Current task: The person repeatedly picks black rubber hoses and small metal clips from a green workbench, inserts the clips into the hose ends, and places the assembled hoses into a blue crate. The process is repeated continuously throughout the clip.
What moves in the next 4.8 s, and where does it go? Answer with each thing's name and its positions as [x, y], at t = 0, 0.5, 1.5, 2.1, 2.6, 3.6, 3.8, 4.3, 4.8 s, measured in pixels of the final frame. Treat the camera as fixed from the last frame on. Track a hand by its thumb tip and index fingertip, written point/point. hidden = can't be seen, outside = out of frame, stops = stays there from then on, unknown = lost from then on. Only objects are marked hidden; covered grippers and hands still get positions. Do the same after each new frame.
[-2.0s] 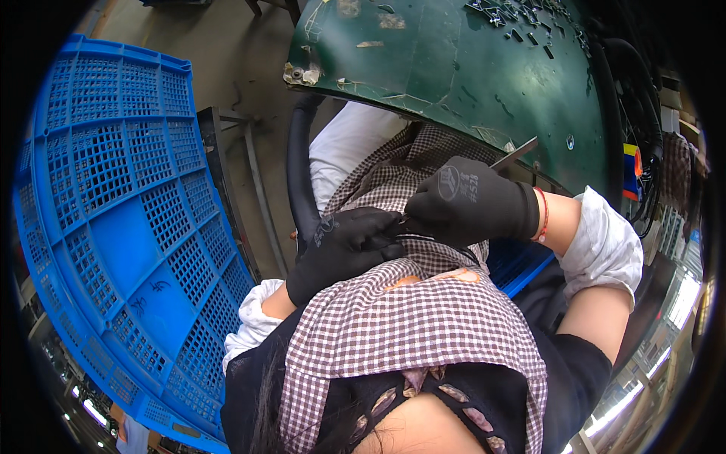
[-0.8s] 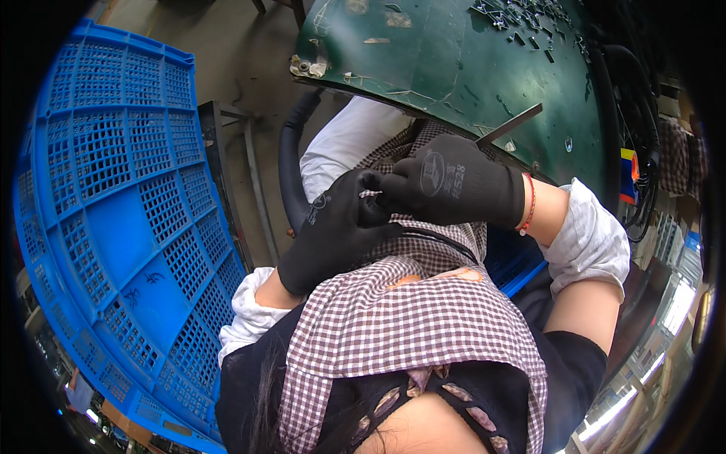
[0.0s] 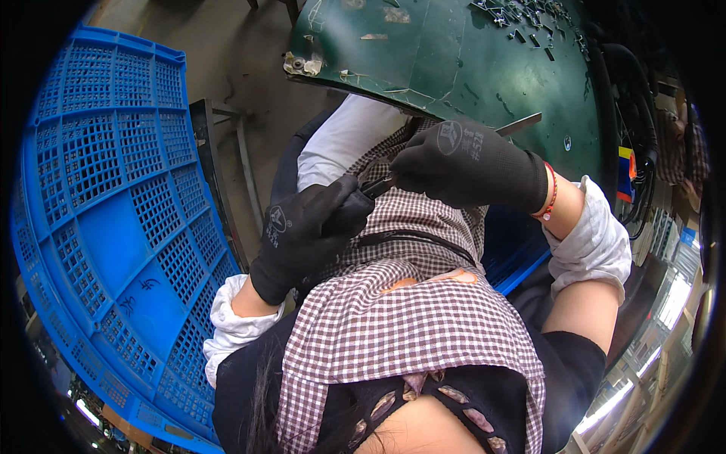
black foam-covered hose: [285, 176] [288, 169] [403, 117] [575, 344] [481, 344] hidden hidden hidden hidden
flat metal insertion tool: [463, 145] [464, 142] [437, 108] hidden hidden [562, 74] [563, 72] [587, 78] [575, 102]
small V-shaped metal clip: hidden hidden hidden hidden hidden hidden hidden [576, 59] [564, 88]
left hand: [350, 223]/[355, 176] [346, 222]/[344, 172] [492, 88]/outside [540, 196]/[552, 177] [484, 107]/[486, 97] unknown
right hand: [410, 184]/[400, 175] [419, 163]/[414, 155] [363, 154]/[377, 132] [559, 341]/[558, 344] [518, 337]/[520, 339] [545, 45]/[550, 41] [550, 45]/[555, 42] [583, 69]/[584, 66] [573, 94]/[573, 88]

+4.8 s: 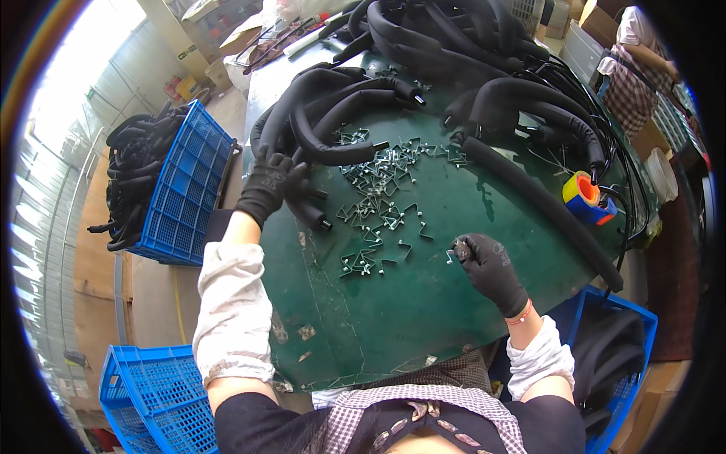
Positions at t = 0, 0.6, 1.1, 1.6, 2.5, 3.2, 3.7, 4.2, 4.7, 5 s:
flat metal insertion tool: [470, 254] [455, 316] [338, 436] [343, 417] [361, 408] [374, 423] [400, 410] [392, 398] [402, 398] [385, 404]
black foam-covered hose: [276, 123] [170, 364] outside outside [280, 453] [299, 442] [295, 442] [298, 443] stops
small V-shaped metal clip: [451, 255] [437, 318] [334, 441] [339, 432] hidden hidden hidden hidden hidden hidden
left hand: [281, 183]/[302, 166] [213, 379]/[152, 368] [317, 449]/[290, 441] [350, 447]/[328, 434] [366, 445]/[339, 430] [390, 451]/[373, 437] [384, 449]/[363, 429] [387, 450]/[369, 428] [392, 452]/[379, 432] [392, 453]/[377, 430]
right hand: [463, 250]/[460, 244] [439, 309]/[432, 307] [329, 436]/[325, 432] [336, 430]/[340, 432] [347, 432]/[354, 423] [376, 451]/[379, 441] [381, 428]/[386, 419] [387, 426]/[383, 424] [389, 436]/[391, 432] [377, 429]/[373, 426]

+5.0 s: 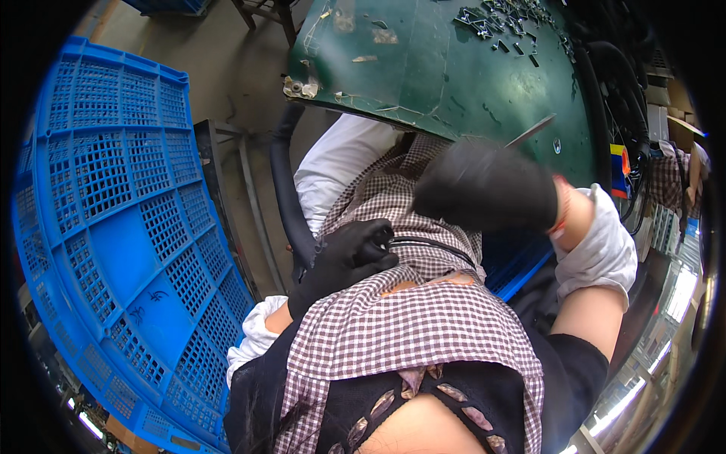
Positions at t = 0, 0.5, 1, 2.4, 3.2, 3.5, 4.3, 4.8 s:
flat metal insertion tool: [479, 163] [379, 226] [366, 217] hidden [381, 176] [374, 186] [412, 170] [383, 188]
black foam-covered hose: [286, 199] [281, 200] [288, 198] [305, 183] [288, 176] [287, 170] [288, 180] [291, 182]
small V-shaped metal clip: hidden hidden hidden [486, 43] [358, 181] [351, 187] [389, 190] hidden
left hand: [392, 268]/[388, 222] [374, 257]/[348, 203] [312, 261]/[284, 223] [328, 210]/[301, 153] [357, 209]/[356, 188] [353, 216]/[352, 190] [371, 237]/[357, 199] [369, 249]/[360, 218]
right hand: [434, 204]/[428, 199] [366, 234]/[358, 206] [348, 230]/[346, 201] [483, 46]/[499, 52] [355, 200]/[369, 192] [354, 221]/[356, 207] [394, 211]/[384, 191] [385, 226]/[378, 219]

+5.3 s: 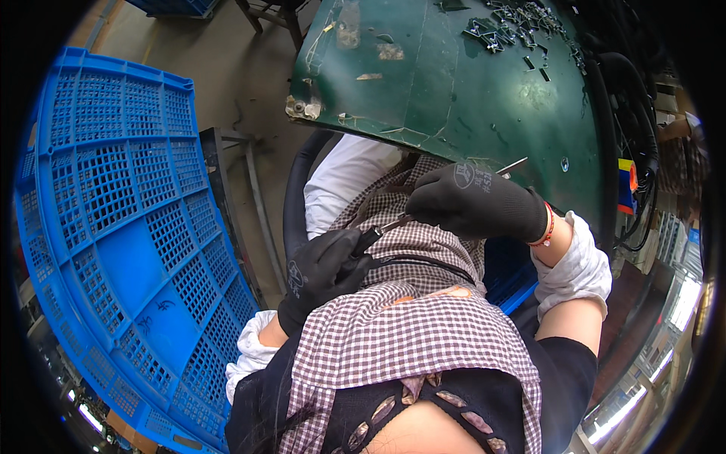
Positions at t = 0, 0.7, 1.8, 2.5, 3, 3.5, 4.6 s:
flat metal insertion tool: [456, 193] [508, 144] hidden hidden [552, 113] [573, 135] [385, 235]
black foam-covered hose: [294, 199] [290, 199] [606, 311] [562, 302] hidden hidden hidden
black foam-covered hose: outside outside outside outside outside hidden [263, 220]
small V-shaped metal clip: hidden hidden hidden [560, 75] [549, 70] [577, 89] hidden
left hand: [367, 264]/[354, 234] [297, 244]/[288, 218] [567, 215]/[568, 178] [470, 69]/[471, 49] outside outside [306, 247]/[302, 225]
right hand: [429, 221]/[417, 213] [457, 173]/[450, 162] [574, 333]/[578, 338] [590, 292]/[594, 295] [533, 85]/[536, 86] [555, 106]/[558, 101] [347, 253]/[329, 234]

